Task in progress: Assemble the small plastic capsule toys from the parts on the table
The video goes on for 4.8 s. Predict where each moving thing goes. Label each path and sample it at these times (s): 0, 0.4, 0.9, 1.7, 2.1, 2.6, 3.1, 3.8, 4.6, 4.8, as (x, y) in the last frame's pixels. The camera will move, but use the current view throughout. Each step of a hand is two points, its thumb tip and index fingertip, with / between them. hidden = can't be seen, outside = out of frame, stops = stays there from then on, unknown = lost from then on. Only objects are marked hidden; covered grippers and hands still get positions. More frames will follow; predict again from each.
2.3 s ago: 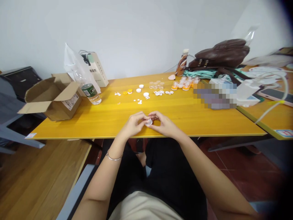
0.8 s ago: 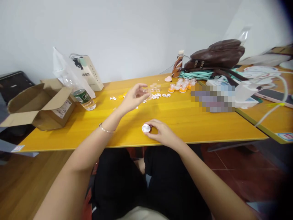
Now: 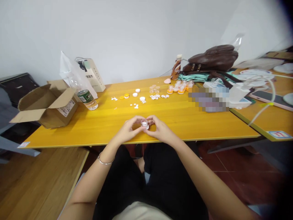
white and orange toy body: (145, 126) (145, 125) (145, 125) (145, 124) (143, 127) (143, 132) (144, 132) (143, 134) (142, 127) (142, 126)
clear plastic cap: (144, 123) (142, 120) (141, 119) (142, 118) (140, 120) (140, 123) (141, 123) (141, 126) (138, 121) (138, 121)
left hand: (145, 128)/(147, 121) (143, 126)/(144, 117) (141, 121)/(140, 116) (140, 119)/(138, 116) (135, 121)/(141, 112) (135, 120)/(145, 116) (135, 121)/(143, 119) (139, 126)/(148, 125) (141, 128)/(143, 123) (142, 128)/(143, 122)
right hand: (145, 130)/(145, 122) (144, 129)/(144, 124) (143, 129)/(145, 123) (144, 127)/(145, 123) (145, 126)/(143, 123) (145, 130)/(142, 125) (144, 130)/(144, 129) (144, 131)/(142, 128) (144, 128)/(145, 128) (143, 128)/(146, 128)

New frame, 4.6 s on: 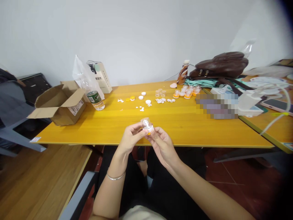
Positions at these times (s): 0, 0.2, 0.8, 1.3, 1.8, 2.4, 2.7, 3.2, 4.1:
white and orange toy body: (149, 130) (149, 128) (151, 131) (149, 126) (162, 115) (182, 96) stops
clear plastic cap: (146, 123) (146, 123) (148, 124) (147, 120) (164, 112) (184, 92) stops
left hand: (148, 130)/(150, 126) (149, 130)/(150, 125) (150, 130)/(154, 127) (148, 127)/(152, 122) (150, 129)/(151, 114) (144, 124)/(147, 114) (140, 119)/(144, 111) (126, 100)/(126, 96) (124, 101)/(125, 103)
right hand: (152, 130)/(152, 131) (151, 131)/(153, 131) (156, 128)/(153, 129) (154, 124)/(151, 125) (160, 114)/(161, 111) (178, 96)/(183, 95) (178, 95)/(186, 93) (175, 95)/(177, 94) (174, 96)/(174, 96)

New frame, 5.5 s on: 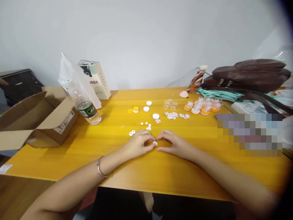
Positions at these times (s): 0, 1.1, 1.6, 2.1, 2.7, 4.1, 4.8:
orange round base: (136, 108) (158, 131) (158, 141) stops
white hub piece: (155, 143) (157, 142) (158, 140) (159, 140) (160, 138) hidden hidden
tiny metal pin: hidden hidden (125, 125) (125, 125) (125, 125) (162, 137) (161, 138)
left hand: (155, 142)/(155, 141) (156, 134)/(160, 124) (157, 145)/(160, 136) (157, 145)/(158, 138) (123, 121)/(123, 122) (159, 137)/(163, 138) (158, 138)/(162, 140)
right hand: (158, 149)/(156, 142) (159, 143)/(158, 142) (162, 147)/(161, 138) (163, 144)/(160, 138) (163, 141)/(159, 137) (163, 142)/(161, 141) (162, 142)/(159, 140)

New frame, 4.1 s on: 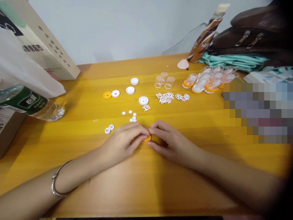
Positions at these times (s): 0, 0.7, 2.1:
left hand: (145, 136)/(150, 137) (143, 137)/(148, 138) (137, 142)/(146, 139)

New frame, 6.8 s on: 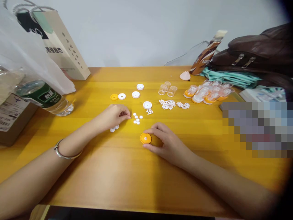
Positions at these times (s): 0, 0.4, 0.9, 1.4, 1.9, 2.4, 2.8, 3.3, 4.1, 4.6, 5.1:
small white gear: (130, 116) (136, 117) (138, 120) (145, 138) (144, 138) (146, 139) stops
small white gear: (135, 122) (135, 122) (135, 122) (135, 122) (135, 122) (135, 122) (135, 122) (135, 122) (135, 122) (134, 122) (150, 136)
left hand: (130, 116)/(129, 118) (134, 119)/(142, 117) (137, 120)/(141, 122) (145, 137)/(147, 140) (144, 136)/(144, 139) (143, 139)/(147, 141) (141, 142)/(147, 139) (140, 145)/(144, 147) (134, 124)/(137, 124) (133, 125)/(135, 124) (146, 139)/(149, 136)
right hand: (147, 143)/(144, 136) (148, 143)/(145, 137) (148, 143)/(145, 137) (147, 144)/(145, 138) (147, 145)/(144, 138) (146, 146)/(145, 136) (147, 145)/(145, 136) (147, 147)/(144, 138) (147, 147)/(144, 138) (147, 147)/(146, 134) (155, 140)/(150, 140)

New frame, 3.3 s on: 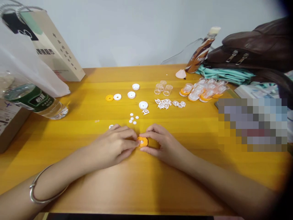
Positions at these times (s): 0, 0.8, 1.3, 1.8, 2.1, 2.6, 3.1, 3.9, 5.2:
orange round base: (142, 142) (142, 141) (143, 143) (143, 143) (142, 141) (142, 141) (142, 141) (141, 142) (148, 138)
white hub piece: hidden (142, 141) (142, 141) (142, 141) (142, 141) (142, 141) (142, 141) (142, 142) (148, 137)
small white gear: (140, 142) (140, 141) (139, 141) (139, 141) (140, 141) (139, 140) (140, 140) (139, 142) (145, 137)
small white gear: (130, 122) (131, 123) (130, 123) (146, 137) (146, 138) (145, 140) (145, 141) (145, 142) (151, 137)
left hand: (135, 147)/(140, 148) (129, 125)/(133, 125) (129, 126)/(131, 125) (142, 140)/(145, 137) (144, 148)/(144, 134) (143, 148)/(146, 137) (143, 147)/(145, 136) (144, 150)/(146, 137) (142, 106)/(150, 104)
right hand: (143, 148)/(140, 139) (143, 148)/(140, 139) (143, 148)/(142, 135) (150, 140)/(146, 141) (151, 140)/(147, 141) (151, 143)/(147, 145) (150, 146)/(147, 146) (148, 146)/(148, 148) (147, 146)/(145, 131)

